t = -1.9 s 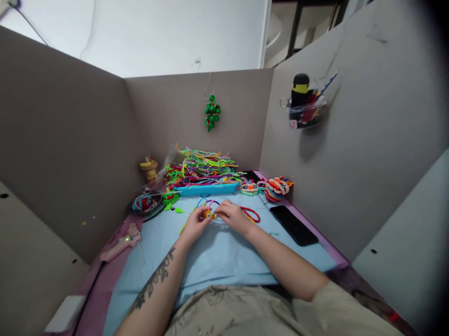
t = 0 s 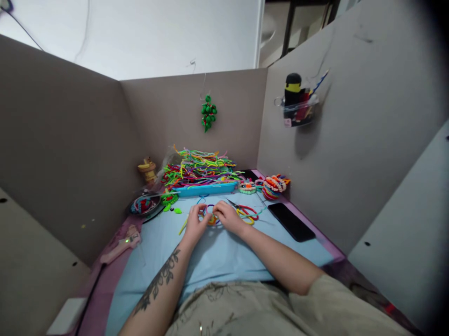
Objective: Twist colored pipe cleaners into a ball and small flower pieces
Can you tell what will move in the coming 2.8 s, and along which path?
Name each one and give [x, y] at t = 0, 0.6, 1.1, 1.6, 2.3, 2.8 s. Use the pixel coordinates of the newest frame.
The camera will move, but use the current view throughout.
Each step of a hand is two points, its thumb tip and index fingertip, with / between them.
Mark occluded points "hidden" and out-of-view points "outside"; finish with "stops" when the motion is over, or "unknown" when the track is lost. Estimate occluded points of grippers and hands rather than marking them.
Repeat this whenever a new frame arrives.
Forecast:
left hand: [210, 215]/[207, 207] [215, 222]/[208, 202] [214, 219]/[207, 203] [211, 218]/[204, 202] stops
right hand: [216, 212]/[214, 215] [213, 221]/[212, 218] [213, 217]/[213, 214] stops

